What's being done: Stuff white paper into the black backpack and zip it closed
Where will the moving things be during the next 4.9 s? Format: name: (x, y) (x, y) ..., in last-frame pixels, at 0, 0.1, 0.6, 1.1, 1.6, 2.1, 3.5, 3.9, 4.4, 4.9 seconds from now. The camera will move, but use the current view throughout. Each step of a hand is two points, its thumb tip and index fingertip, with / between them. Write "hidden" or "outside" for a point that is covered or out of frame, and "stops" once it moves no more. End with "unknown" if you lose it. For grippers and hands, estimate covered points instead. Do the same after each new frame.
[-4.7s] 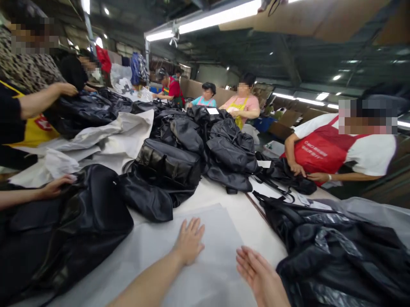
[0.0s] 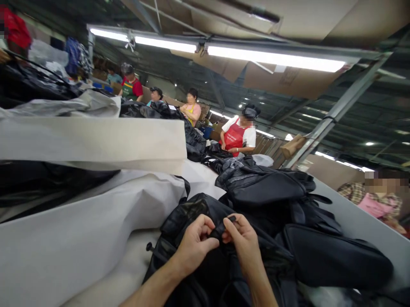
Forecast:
black backpack: (218, 256) (219, 258) (221, 259) (218, 259) (217, 260) (219, 260) (245, 295) (233, 292) (231, 301) (235, 304)
left hand: (219, 245)/(214, 234) (218, 246)/(213, 236) (214, 247)/(218, 242) (211, 248)/(212, 243) (209, 251)/(206, 246) (213, 257)/(209, 262) (233, 279)/(238, 293) (236, 264)/(245, 263) (257, 285)/(252, 279) (259, 284)/(255, 285)
right hand: (225, 221)/(227, 224) (225, 225)/(225, 230) (221, 227)/(221, 235) (217, 232)/(218, 241) (219, 234)/(222, 225) (223, 229)/(220, 230) (273, 276)/(271, 278) (254, 277)/(256, 279) (266, 254)/(268, 264) (268, 256)/(273, 271)

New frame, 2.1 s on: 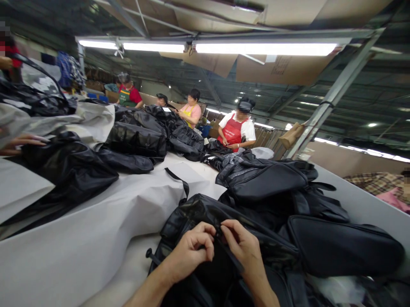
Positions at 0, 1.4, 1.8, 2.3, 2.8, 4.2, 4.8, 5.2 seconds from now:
black backpack: (219, 258) (248, 292) (238, 289) (235, 299) (238, 302) outside (229, 301) (226, 301)
left hand: (212, 257)/(208, 262) (235, 277)/(239, 291) (239, 261)/(248, 259) (260, 281)/(255, 274) (261, 279)/(257, 281) (243, 284)/(254, 277) (249, 285)/(244, 289) (251, 292)/(244, 291)
right hand: (222, 227)/(219, 228) (277, 270)/(274, 272) (258, 272)/(260, 274) (267, 248)/(270, 258) (268, 250)/(275, 265) outside/(256, 305) (262, 262)/(271, 262) (260, 261)/(273, 259)

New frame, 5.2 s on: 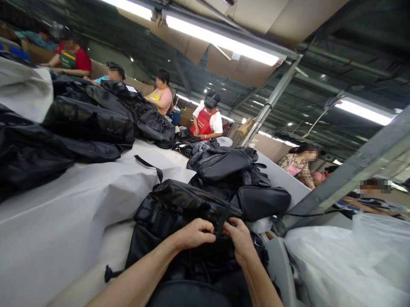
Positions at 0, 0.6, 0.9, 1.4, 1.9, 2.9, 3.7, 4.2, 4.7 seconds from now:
black backpack: (197, 252) (198, 255) (198, 255) (197, 254) (195, 257) (197, 259) (194, 240) (178, 241) (193, 215)
left hand: (214, 241)/(209, 242) (213, 242)/(216, 228) (212, 233)/(215, 225) (208, 235)/(217, 239) (214, 240)/(221, 234) (218, 237)/(214, 242) (219, 296)/(211, 303) outside unknown
right hand: (221, 220)/(228, 218) (214, 233)/(224, 224) (214, 233)/(220, 225) (216, 233)/(216, 231) (215, 251)/(208, 250) (224, 249)/(222, 248) (229, 251)/(220, 249) unknown

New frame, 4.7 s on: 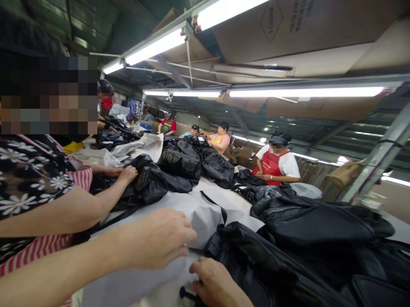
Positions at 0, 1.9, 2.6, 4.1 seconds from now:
black backpack: (269, 273) (282, 286) (280, 285) (280, 263)
white paper sheet: (160, 209) hidden (165, 240) (173, 222)
right hand: (198, 284)/(193, 274) (220, 256)/(218, 264) (223, 255)/(217, 248) (231, 251)/(226, 259)

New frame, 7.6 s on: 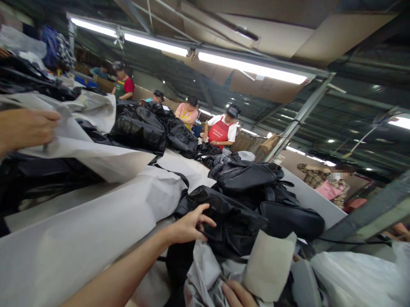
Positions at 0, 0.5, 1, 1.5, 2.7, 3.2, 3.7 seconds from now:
black backpack: (218, 235) (213, 248) (218, 231) (225, 228) (212, 238) (205, 238) (204, 237)
white paper sheet: hidden (293, 226) (224, 251) (230, 245) (248, 230) (243, 231) (232, 226)
left hand: (202, 241)/(217, 215) (192, 276)/(210, 274) (200, 224)/(201, 224) (211, 211)/(210, 212) (214, 207)/(216, 208) (213, 205)/(216, 204) (207, 200)/(211, 198)

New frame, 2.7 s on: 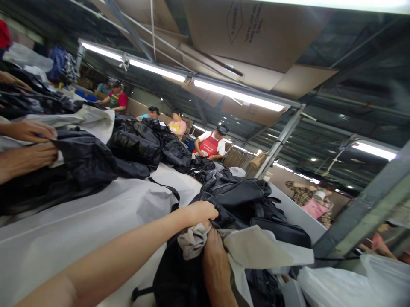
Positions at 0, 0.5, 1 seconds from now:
white paper sheet: (237, 247) (233, 249) (222, 243)
left hand: (205, 223)/(207, 225) (204, 221)/(207, 220) (198, 216)/(202, 214)
right hand: (211, 250)/(205, 226) (207, 248)/(202, 225) (193, 243)/(192, 224)

